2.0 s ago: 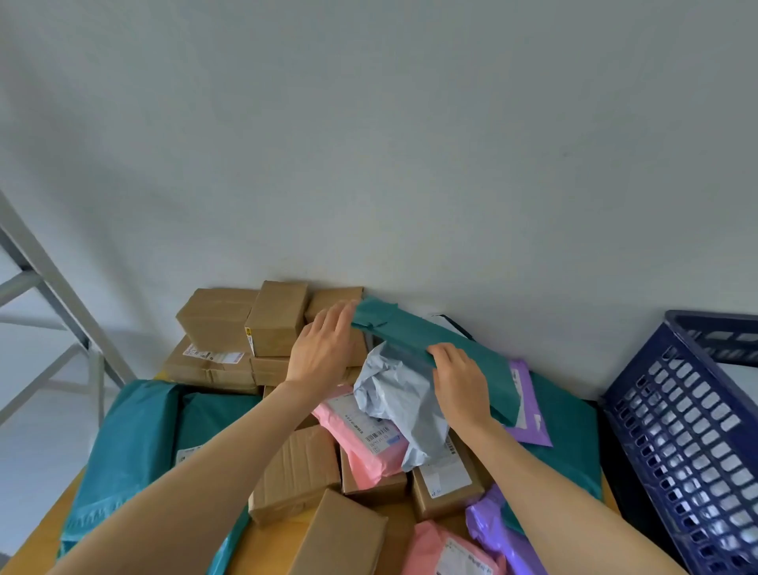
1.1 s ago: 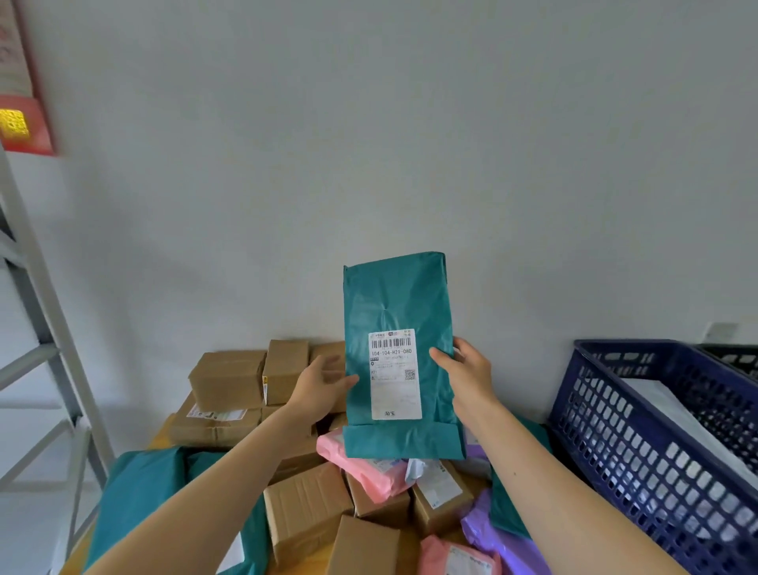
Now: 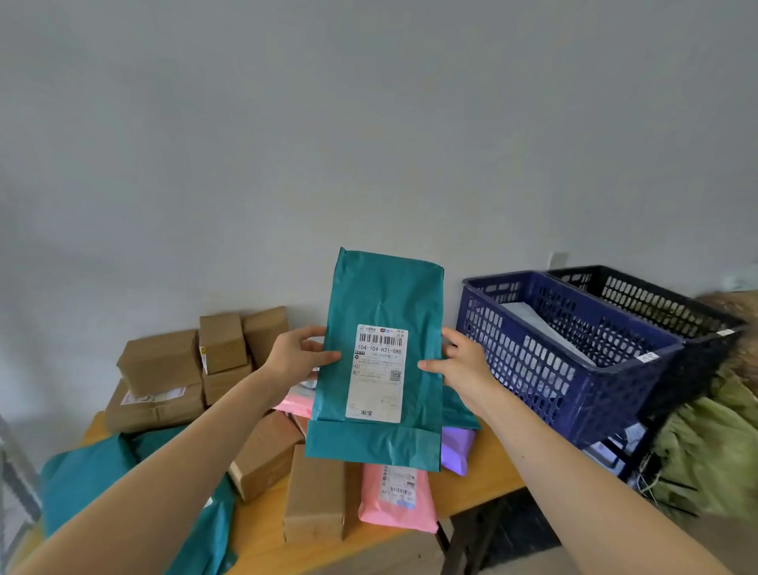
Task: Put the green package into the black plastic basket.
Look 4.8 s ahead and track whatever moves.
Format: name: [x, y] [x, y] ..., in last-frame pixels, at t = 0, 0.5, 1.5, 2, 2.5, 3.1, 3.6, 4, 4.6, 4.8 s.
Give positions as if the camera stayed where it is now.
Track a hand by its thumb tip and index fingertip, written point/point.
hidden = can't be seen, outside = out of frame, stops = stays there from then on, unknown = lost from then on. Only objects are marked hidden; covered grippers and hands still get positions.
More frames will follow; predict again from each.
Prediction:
flat green mailer package: [379, 358] [544, 379] [697, 385] [679, 329] [651, 300] [601, 328] [596, 349] stops
left hand: [338, 354]/[330, 331] [528, 370]/[516, 351] [692, 361]/[673, 346] [666, 306]/[661, 297] [645, 285]/[638, 276] [601, 311]/[602, 303] [597, 334]/[592, 326] [596, 339]/[578, 333] [610, 344]/[590, 332] [603, 332]/[587, 324]
right hand: [417, 368]/[420, 333] [620, 396]/[623, 362] outside [731, 315]/[740, 298] [695, 286]/[699, 273] [636, 307]/[628, 298] [619, 323]/[614, 316] [616, 327]/[608, 316] [603, 336]/[598, 325] [603, 326]/[600, 318]

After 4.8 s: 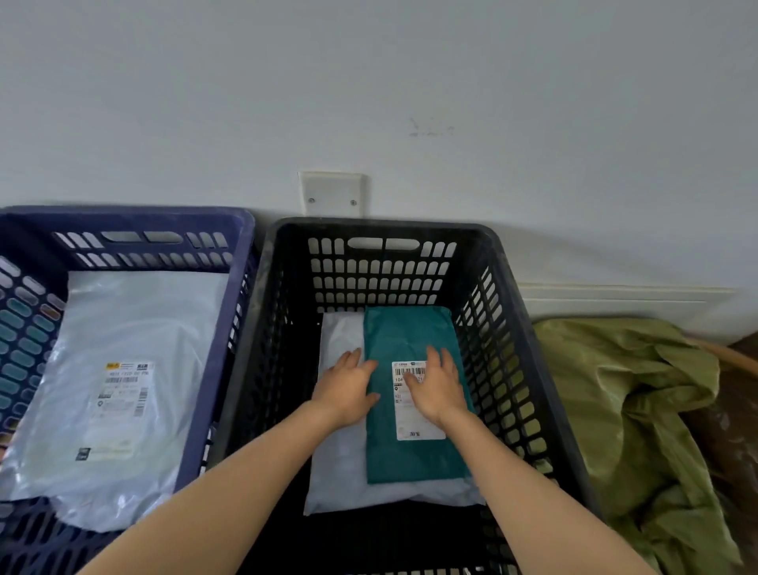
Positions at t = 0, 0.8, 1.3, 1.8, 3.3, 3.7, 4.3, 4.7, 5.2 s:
flat green mailer package: [412, 391] [421, 335] [421, 335] hidden hidden hidden hidden hidden hidden
left hand: [378, 389]/[375, 353] outside/[13, 214] outside outside outside outside outside outside outside
right hand: [406, 368]/[431, 342] [128, 247]/[172, 217] outside outside outside outside outside outside outside

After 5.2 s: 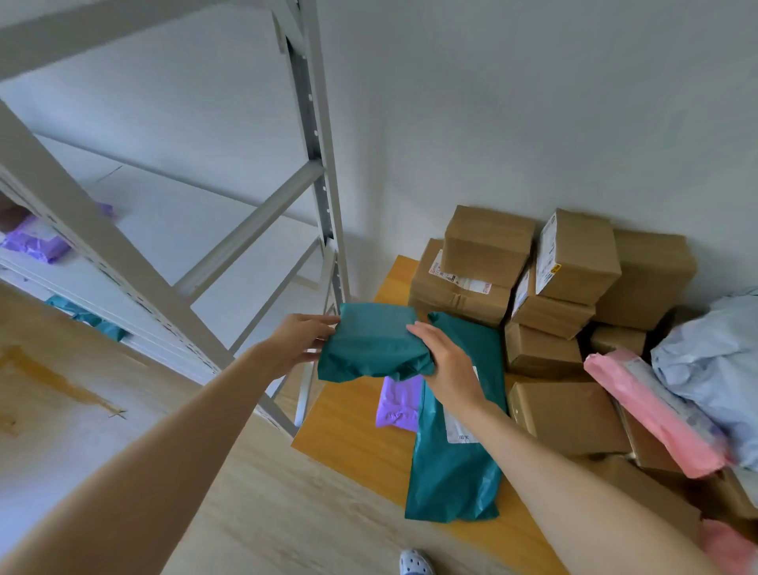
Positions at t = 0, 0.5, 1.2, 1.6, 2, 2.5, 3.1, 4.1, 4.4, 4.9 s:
green mailer package with yellow-marked label: [375, 341] [378, 284] [384, 292] [366, 321] [403, 319] [446, 289] [476, 311] outside hidden hidden
left hand: [328, 333]/[340, 326] [306, 283]/[340, 257] [358, 291]/[357, 264] [363, 304]/[374, 295] [406, 301]/[432, 262] [399, 309]/[370, 254] [431, 324]/[416, 265] outside unknown
right hand: [421, 358]/[411, 324] [412, 305]/[420, 273] [459, 264]/[473, 242] [406, 326]/[433, 263] [427, 325]/[434, 299] [474, 321]/[500, 299] [512, 379]/[565, 311] outside unknown

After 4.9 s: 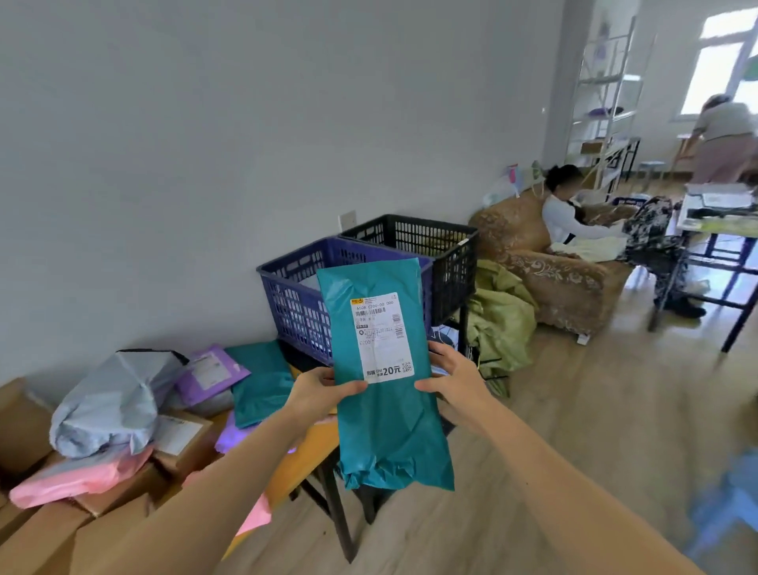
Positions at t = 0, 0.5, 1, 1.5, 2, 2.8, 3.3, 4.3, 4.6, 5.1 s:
green mailer package with yellow-marked label: [384, 373] [417, 304] [439, 265] [463, 231] [455, 211] [414, 238] [400, 255] [395, 273] stops
left hand: [366, 382]/[346, 376] [405, 306]/[392, 307] [431, 265]/[423, 271] [453, 233]/[445, 241] [444, 216]/[436, 221] [404, 244]/[400, 245] [394, 259]/[380, 265] [399, 280]/[386, 277] stops
right hand: [414, 387]/[419, 346] [438, 311]/[451, 287] [456, 271]/[464, 254] [472, 232]/[473, 223] [462, 218]/[457, 209] [420, 246]/[409, 241] [409, 264]/[396, 259] [400, 279]/[388, 273] stops

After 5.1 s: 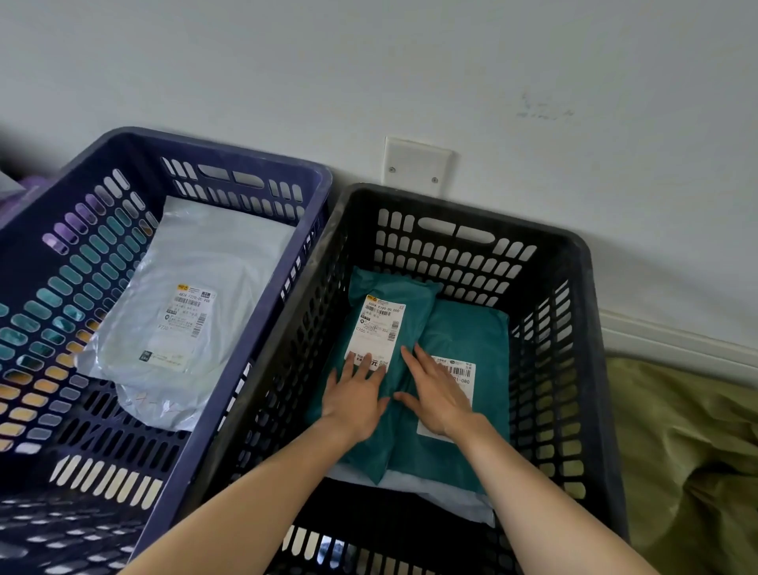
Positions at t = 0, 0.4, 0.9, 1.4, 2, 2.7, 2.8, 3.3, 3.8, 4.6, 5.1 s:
green mailer package with yellow-marked label: [373, 368] [357, 394] [357, 394] [357, 394] hidden hidden hidden hidden hidden hidden hidden
left hand: [388, 391]/[382, 357] [378, 340]/[378, 303] [130, 272]/[121, 205] outside outside outside outside outside outside outside outside
right hand: [393, 388]/[405, 340] [396, 338]/[407, 294] [226, 270]/[234, 211] outside outside outside outside outside outside outside outside

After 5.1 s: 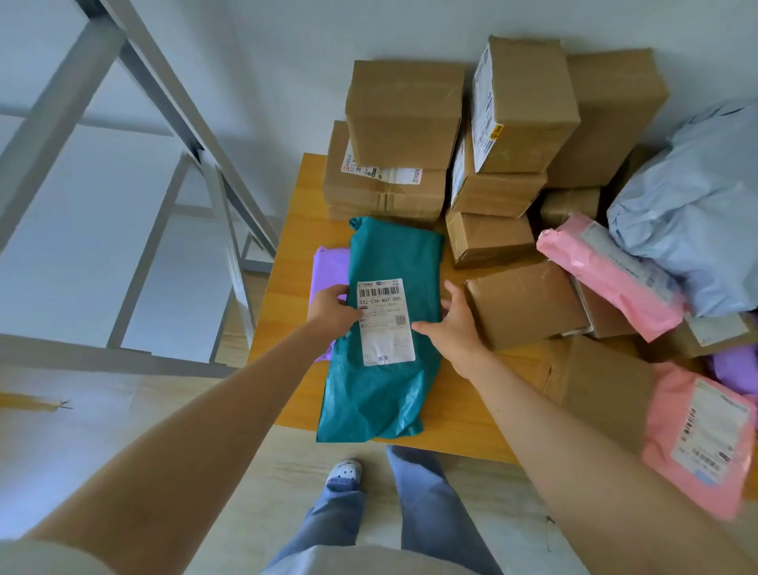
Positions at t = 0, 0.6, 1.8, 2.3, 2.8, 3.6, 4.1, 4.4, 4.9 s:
long green mailer package: [383, 330] [381, 352] [505, 276] outside outside outside outside outside outside
left hand: [359, 314]/[355, 292] [355, 335]/[353, 300] [450, 269]/[453, 164] outside outside outside outside outside outside
right hand: [411, 324]/[443, 280] [414, 362]/[442, 312] [565, 323]/[705, 236] outside unknown

